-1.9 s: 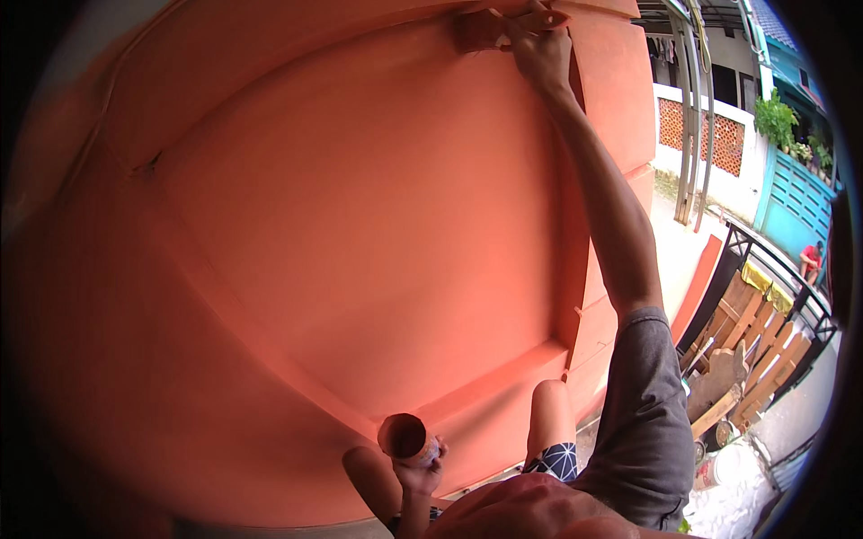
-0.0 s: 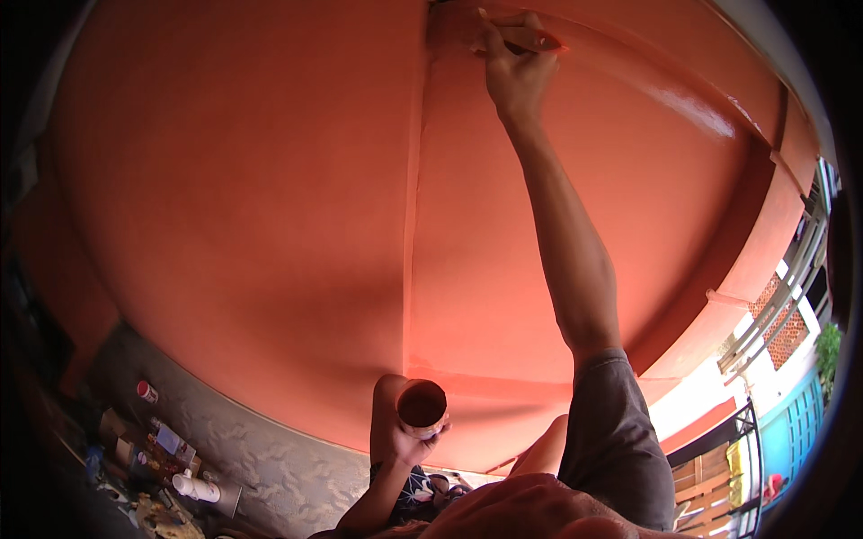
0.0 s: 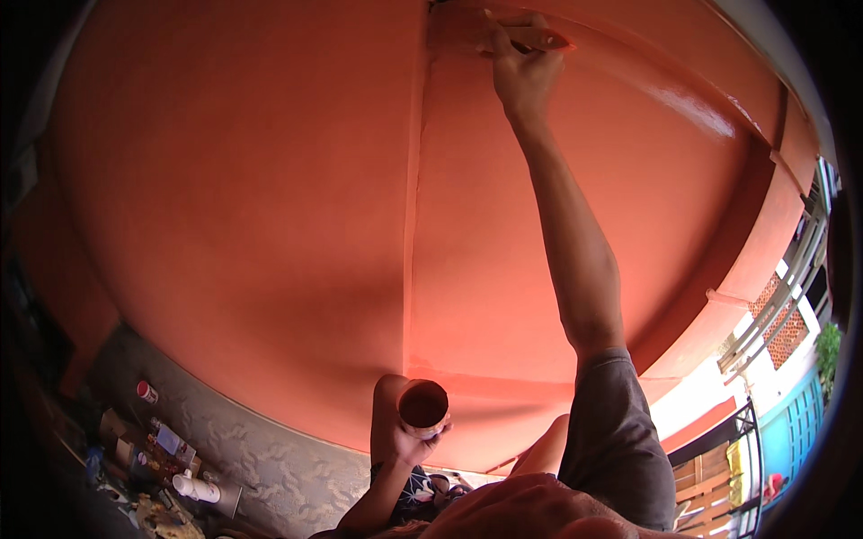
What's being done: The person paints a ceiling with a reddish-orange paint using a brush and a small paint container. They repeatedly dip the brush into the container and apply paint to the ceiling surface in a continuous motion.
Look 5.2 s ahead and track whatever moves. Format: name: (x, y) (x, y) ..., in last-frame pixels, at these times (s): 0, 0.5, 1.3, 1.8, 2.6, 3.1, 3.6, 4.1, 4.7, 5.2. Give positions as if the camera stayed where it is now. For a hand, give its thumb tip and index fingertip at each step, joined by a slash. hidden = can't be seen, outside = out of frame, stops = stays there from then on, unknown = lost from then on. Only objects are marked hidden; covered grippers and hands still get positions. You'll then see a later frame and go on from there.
paintbrush with orange-tipped wooden handle: (502, 35) (507, 26) (551, 36) (752, 154) (759, 178) (724, 149) (741, 149) (703, 127) (537, 43) (751, 160)
small cylindrical paint container: (423, 408) (427, 401) (442, 399) (450, 403) (466, 396) (466, 402) (464, 399) (461, 398) (457, 398) (448, 401)
left hand: (402, 405)/(438, 403) (404, 398)/(440, 396) (423, 394)/(454, 393) (429, 398)/(464, 401) (460, 397)/(486, 399) (460, 402)/(486, 406) (459, 402)/(485, 405) (453, 400)/(481, 403) (446, 399)/(474, 399) (430, 396)/(465, 398)
right hand: (490, 20)/(498, 32) (504, 11)/(513, 19) (544, 29)/(551, 32) (753, 147)/(756, 147) (769, 171)/(767, 177) (724, 155)/(725, 138) (741, 152)/(746, 136) (698, 121)/(699, 118) (563, 58)/(552, 37) (749, 149)/(754, 155)

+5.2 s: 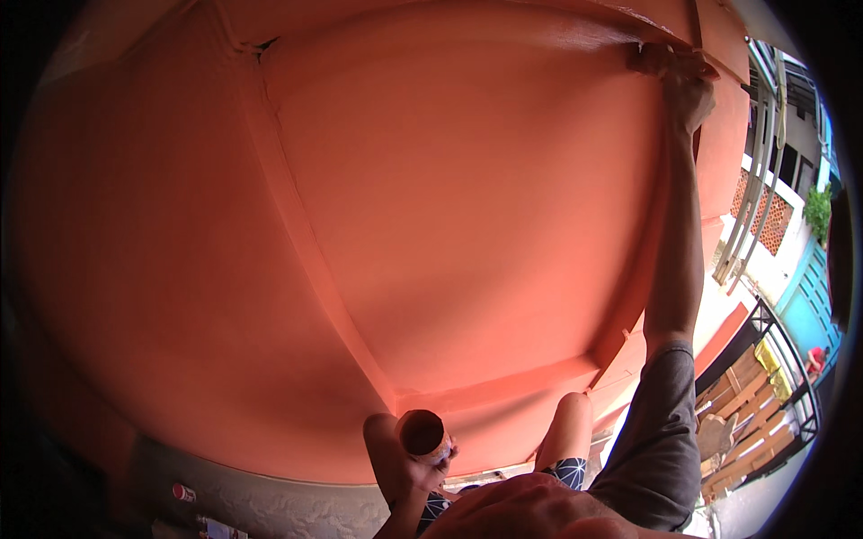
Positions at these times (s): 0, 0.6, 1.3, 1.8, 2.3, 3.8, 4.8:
paintbrush with orange-tipped wooden handle: (672, 61) (254, 89) (706, 92) (651, 85) (563, 105) (473, 408) (433, 426)
small cylindrical paint container: (423, 435) (426, 439) (430, 437) (435, 433) (436, 436) (446, 433) (437, 435)
left hand: (404, 436)/(440, 428) (407, 440)/(435, 431) (417, 439)/(443, 433) (426, 436)/(458, 431) (429, 440)/(459, 433) (414, 428)/(446, 418) (410, 430)/(425, 438)
right hand: (664, 48)/(674, 54) (274, 95)/(253, 84) (710, 91)/(702, 90) (652, 78)/(653, 83) (551, 122)/(545, 104) (475, 408)/(481, 402) (430, 434)/(425, 428)

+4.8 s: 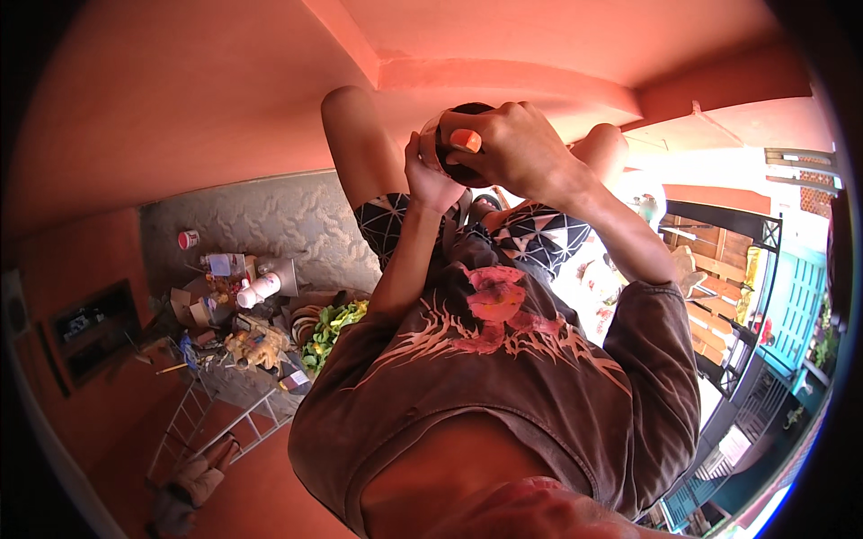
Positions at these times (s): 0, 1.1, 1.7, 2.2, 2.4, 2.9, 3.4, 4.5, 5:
paintbrush with orange-tipped wooden handle: (461, 140) (501, 115) (533, 138) (561, 147) (573, 150) (559, 78) (535, 100) (610, 18) hidden
small cylindrical paint container: (453, 146) (474, 144) (478, 137) (490, 143) (494, 143) (487, 104) (482, 104) (437, 68) (376, 81)
left hand: (412, 132)/(434, 147) (422, 127)/(465, 111) (424, 123)/(474, 108) (439, 126)/(475, 113) (444, 129)/(482, 115) (426, 102)/(475, 88) (438, 93)/(481, 81) (381, 82)/(438, 61) (335, 98)/(377, 76)
right hand: (454, 155)/(445, 141) (493, 121)/(484, 98) (517, 154)/(520, 143) (577, 165)/(574, 141) (589, 167)/(582, 149) (534, 94)/(545, 83) (527, 116)/(522, 74) (656, 29)/(627, 13) unknown

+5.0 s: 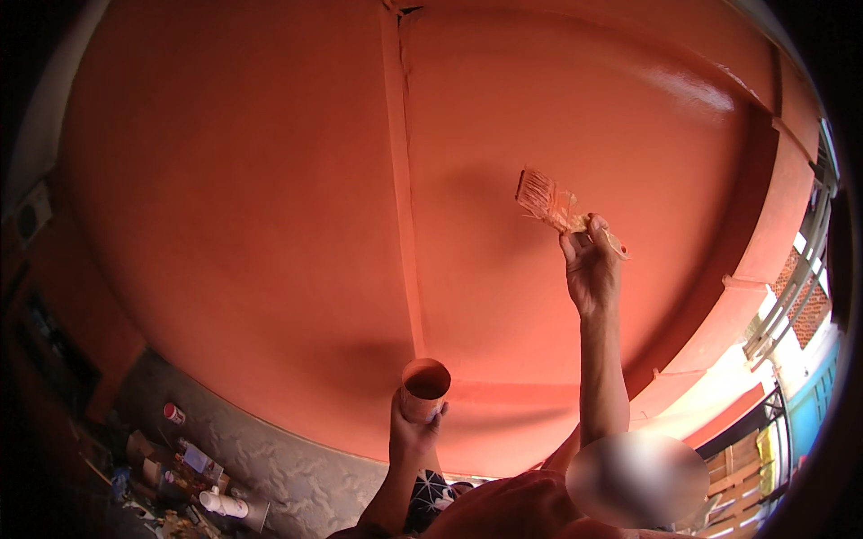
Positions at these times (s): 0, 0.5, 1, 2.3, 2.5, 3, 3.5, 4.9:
paintbrush with orange-tipped wooden handle: (566, 216) (465, 76) (660, 130) (602, 106) (441, 76) (746, 136) (562, 54) (545, 86)
small cylindrical paint container: (423, 388) (407, 393) (403, 399) (409, 401) (403, 398) (405, 396) (400, 398) (443, 408)
left hand: (397, 391)/(424, 385) (377, 398)/(408, 388) (376, 400)/(406, 392) (386, 402)/(418, 392) (380, 401)/(412, 390) (382, 396)/(412, 388) (378, 402)/(407, 389) (410, 409)/(439, 396)
right hand: (599, 220)/(592, 218) (460, 70)/(462, 70) (659, 119)/(657, 125) (599, 105)/(596, 94) (463, 77)/(456, 66) (735, 121)/(736, 117) (557, 49)/(557, 48) (538, 77)/(533, 83)

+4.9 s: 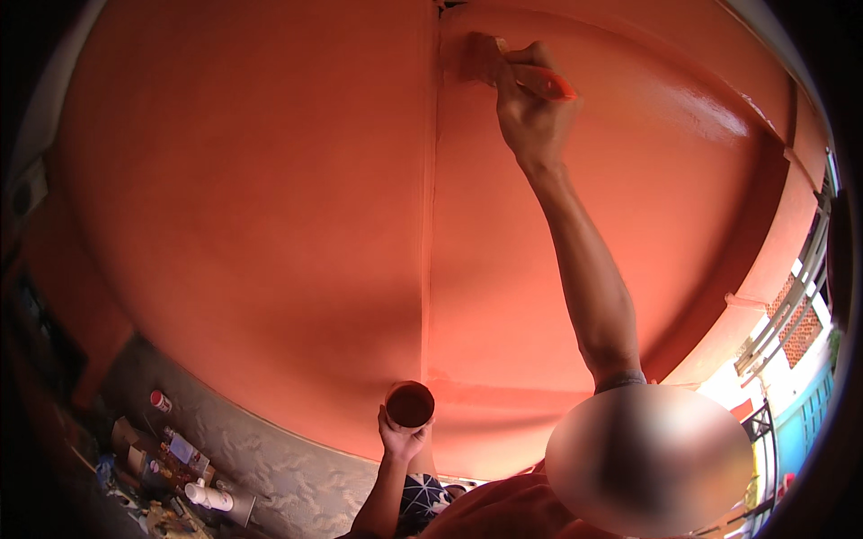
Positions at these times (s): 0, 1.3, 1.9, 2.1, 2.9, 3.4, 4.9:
paintbrush with orange-tipped wooden handle: (510, 70) (478, 85) (472, 99) (461, 110) (650, 121) (360, 80) (747, 171)
small cylindrical paint container: (410, 406) (415, 410) (413, 407) (406, 407) (378, 402) (384, 397) (365, 381)
left hand: (376, 404)/(406, 393) (381, 412)/(410, 400) (380, 406)/(409, 395) (374, 407)/(403, 397) (351, 397)/(379, 390) (354, 393)/(383, 389) (347, 383)/(379, 377)
right hand: (502, 60)/(497, 67) (476, 67)/(478, 81) (465, 88)/(467, 101) (453, 98)/(460, 111) (649, 104)/(650, 116) (383, 78)/(375, 67) (738, 161)/(744, 153)

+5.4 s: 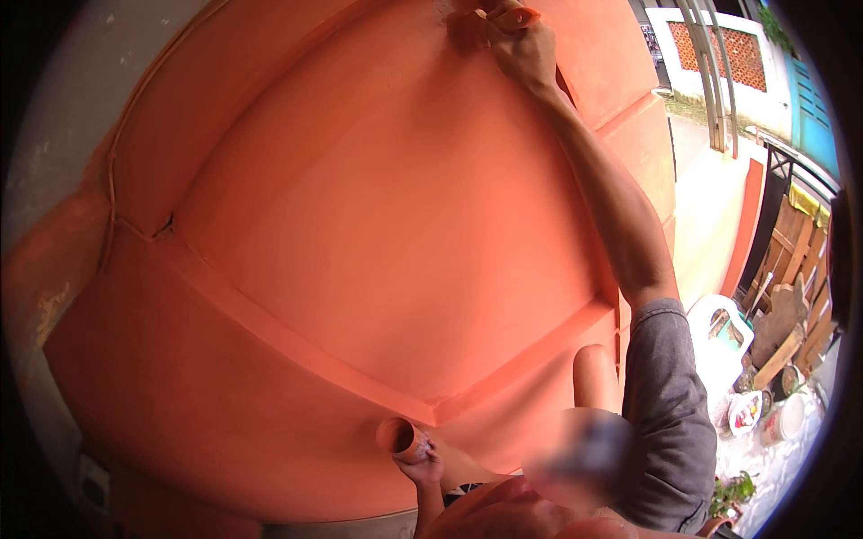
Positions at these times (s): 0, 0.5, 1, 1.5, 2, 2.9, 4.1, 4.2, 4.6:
paintbrush with orange-tipped wooden handle: (496, 23) (406, 104) (521, 324) (466, 392) (461, 413) (460, 403) (472, 391) (483, 396) (484, 400)
small cylindrical paint container: (403, 441) (406, 438) (477, 399) (487, 405) (490, 425) (488, 422) (502, 409) stops
left hand: (391, 451)/(411, 429) (394, 447)/(414, 427) (455, 411)/(490, 390) (450, 415)/(483, 396) (452, 426)/(469, 403) (447, 428)/(474, 403) (463, 417)/(492, 395) (462, 418)/(488, 398) (462, 410)/(483, 394)
right hand: (477, 13)/(495, 24) (400, 110)/(402, 99) (528, 310)/(535, 309) (465, 401)/(466, 389) (455, 424)/(452, 416) (451, 414)/(458, 409) (474, 404)/(468, 400) (486, 406)/(477, 403) (496, 399)/(476, 406)

